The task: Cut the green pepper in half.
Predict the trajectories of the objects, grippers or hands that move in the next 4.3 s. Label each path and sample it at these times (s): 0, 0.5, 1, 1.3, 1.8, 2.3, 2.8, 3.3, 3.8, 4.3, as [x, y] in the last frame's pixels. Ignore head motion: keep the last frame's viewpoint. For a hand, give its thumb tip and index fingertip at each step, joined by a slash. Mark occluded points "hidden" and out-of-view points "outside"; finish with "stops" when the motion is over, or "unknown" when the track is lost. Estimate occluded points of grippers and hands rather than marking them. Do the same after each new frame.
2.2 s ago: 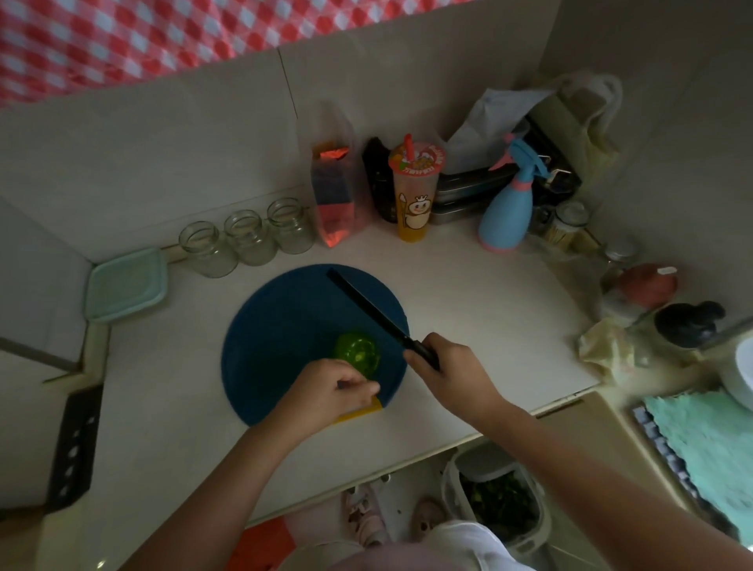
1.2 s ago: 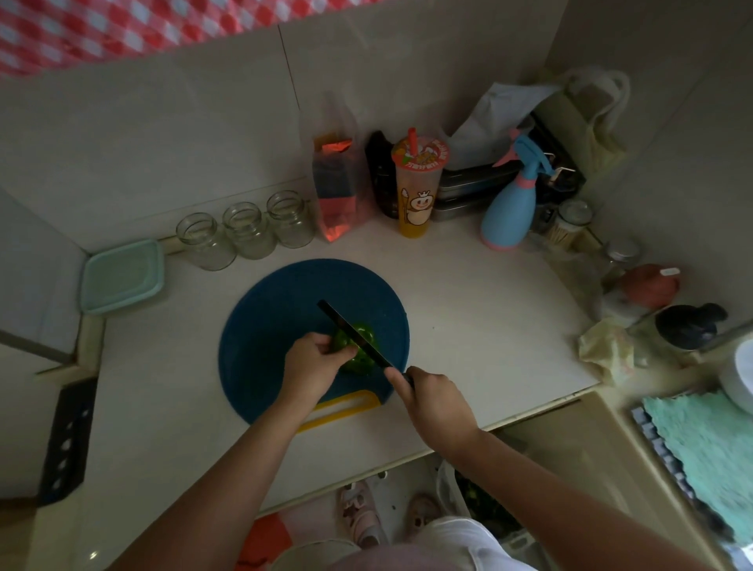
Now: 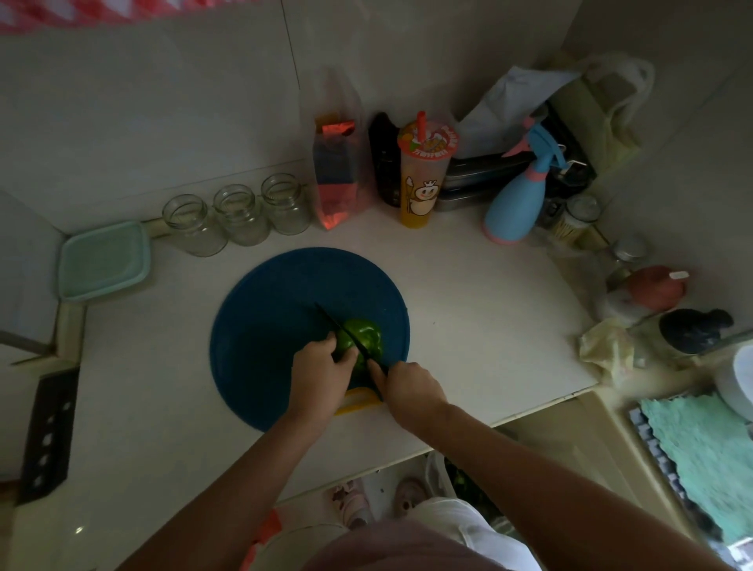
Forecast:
black kitchen knife: [358, 344] [351, 338] [343, 336] [341, 347] [337, 349] [316, 355] [312, 353] [326, 343] [325, 349] [324, 350]
green pepper piece: [358, 341] [332, 361] [318, 346] [315, 351] [323, 353] [315, 359] [315, 356] [313, 362] [310, 359] [293, 354]
left hand: [352, 346]/[344, 349] [340, 374]/[336, 339] [338, 361]/[310, 338] [338, 367]/[308, 344] [342, 378]/[314, 341] [336, 381]/[303, 354] [333, 376]/[301, 359] [345, 376]/[309, 351] [339, 371]/[306, 344] [319, 371]/[287, 330]
right hand: [367, 361]/[387, 393] [367, 343]/[381, 373] [362, 350]/[382, 391] [358, 358]/[372, 398] [351, 368]/[365, 402] [325, 377]/[347, 391] [319, 367]/[341, 394] [335, 364]/[343, 380] [335, 367]/[351, 398] [341, 357]/[354, 386]

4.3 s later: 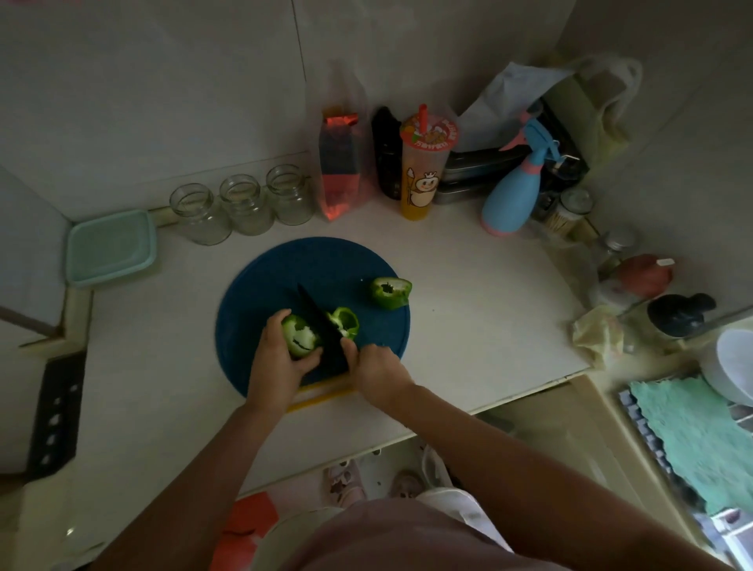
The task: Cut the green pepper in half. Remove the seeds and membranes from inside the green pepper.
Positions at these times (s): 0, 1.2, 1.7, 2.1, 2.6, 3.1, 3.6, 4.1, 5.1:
black kitchen knife: [328, 332] [409, 299] [405, 301] [393, 305] [381, 301] [382, 295] [382, 296] [376, 296] [473, 280]
green pepper piece: [299, 336] [323, 295] stops
green pepper piece: hidden hidden hidden hidden [367, 307] [368, 305] [367, 307] [358, 308] [351, 297]
left hand: [323, 354]/[292, 313] [388, 321]/[383, 285] [394, 324]/[378, 293] [389, 318]/[375, 296] [384, 318]/[370, 302] [392, 316]/[372, 307] [389, 319]/[374, 304] [370, 323]/[366, 290] [359, 309]/[346, 281]
right hand: [345, 338]/[357, 367] [423, 313]/[428, 359] [417, 317]/[417, 363] [402, 325]/[403, 360] [388, 319]/[390, 350] [392, 304]/[394, 336] [405, 306]/[396, 324] [387, 301]/[384, 336] [467, 289]/[486, 291]

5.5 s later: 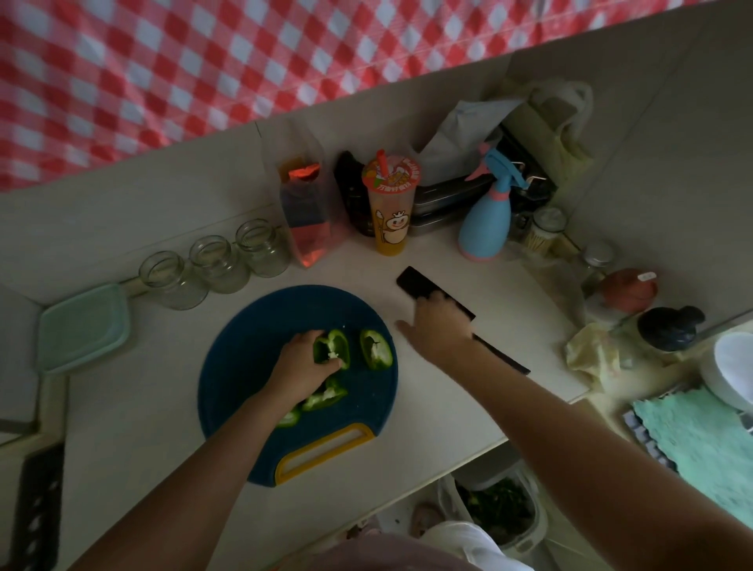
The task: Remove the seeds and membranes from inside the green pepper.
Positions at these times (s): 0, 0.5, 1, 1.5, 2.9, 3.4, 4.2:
green pepper piece: [375, 348] [402, 353] [516, 390] [574, 454] hidden [592, 481] [555, 477]
left hand: [341, 360]/[326, 331] [358, 330]/[341, 304] [517, 355]/[533, 385] [577, 423]/[587, 462] [589, 450]/[580, 501] [592, 452]/[588, 496] [547, 437]/[566, 496]
right hand: [399, 320]/[423, 305] [399, 359]/[411, 346] [522, 400]/[516, 372] [587, 451]/[571, 450] [580, 486]/[581, 492] [581, 493]/[588, 504] [566, 476]/[578, 491]

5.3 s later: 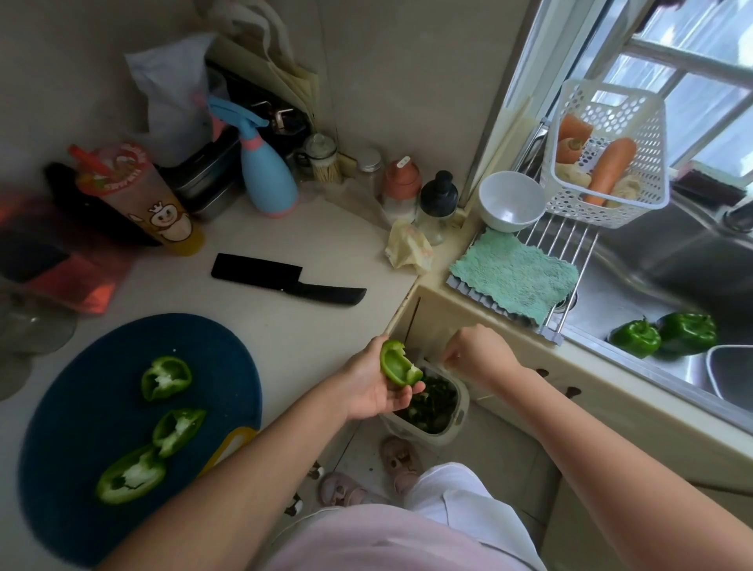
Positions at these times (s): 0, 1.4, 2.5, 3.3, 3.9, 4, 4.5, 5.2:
green pepper piece: [400, 364] [420, 363] [411, 372] [413, 358] [395, 356] [388, 350] [213, 322] [104, 376]
left hand: [393, 337]/[418, 375] [410, 336]/[441, 376] [405, 345]/[435, 401] [403, 327]/[434, 373] [389, 336]/[413, 346] [380, 332]/[407, 340] [190, 306]/[215, 312] [120, 367]/[96, 347]
right hand: [460, 365]/[455, 367] [424, 353]/[425, 356] [463, 360]/[454, 362] [461, 347]/[454, 354] [465, 347]/[454, 356] [467, 348]/[452, 349] [321, 329]/[311, 326] [253, 373]/[229, 376]

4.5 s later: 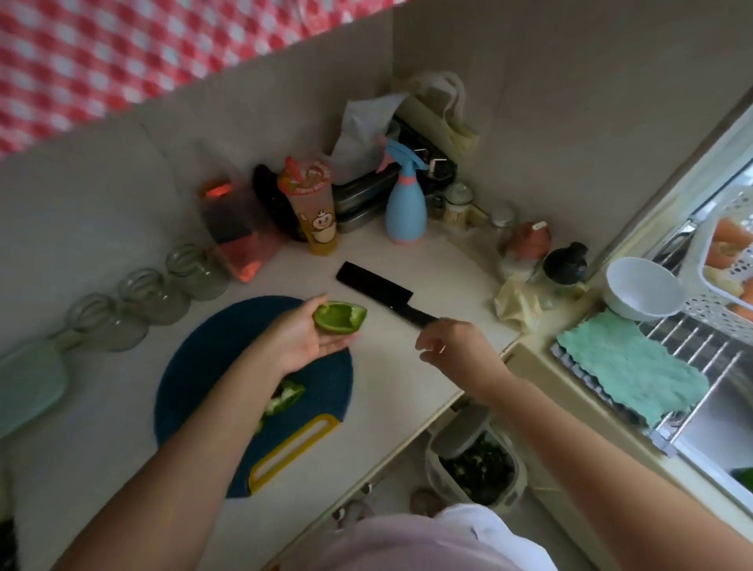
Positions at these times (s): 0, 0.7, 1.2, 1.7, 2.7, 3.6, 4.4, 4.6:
green pepper piece: [339, 317] [243, 332] stops
green pepper piece: [282, 349] [282, 349] [293, 337] [397, 332] [503, 403] [488, 408] [502, 413] [503, 411]
left hand: [329, 298]/[344, 309] [257, 329]/[243, 308] [300, 355]/[281, 323] [418, 351]/[394, 318] [508, 431]/[521, 384] [495, 437]/[494, 389] [515, 448]/[520, 409] [517, 447]/[514, 404]
right hand: [427, 352]/[418, 347] [351, 371]/[330, 367] [322, 350]/[322, 339] [399, 335]/[411, 337] [503, 415]/[511, 412] [528, 428]/[531, 446] [505, 422]/[505, 422] [511, 425]/[512, 419]

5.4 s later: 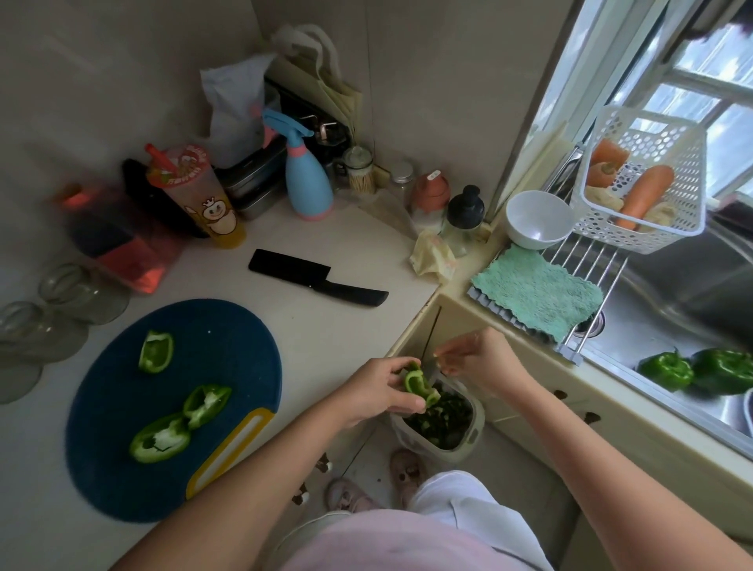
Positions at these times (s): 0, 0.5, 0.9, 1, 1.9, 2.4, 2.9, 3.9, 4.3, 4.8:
green pepper piece: [207, 404] [207, 404] [207, 404] [207, 404] [207, 404] [207, 404] [207, 404] [265, 355] [342, 332] [399, 346]
green pepper piece: [419, 385] [419, 370] [409, 361] [408, 359] [342, 334] [192, 325] stops
left hand: [422, 411]/[420, 364] [416, 401]/[420, 351] [406, 385]/[414, 341] [406, 385]/[412, 339] [352, 356]/[337, 313] [196, 342]/[179, 312] [206, 375]/[186, 339] [269, 367]/[273, 336] [329, 328]/[356, 322] [407, 339]/[413, 354]
right hand: [442, 362]/[433, 358] [475, 376]/[447, 376] [479, 375]/[466, 378] [478, 375]/[466, 379] [424, 340]/[427, 347] [294, 332]/[264, 330] [283, 356]/[260, 349] [275, 359]/[256, 338] [349, 340]/[344, 329] [396, 367]/[407, 342]

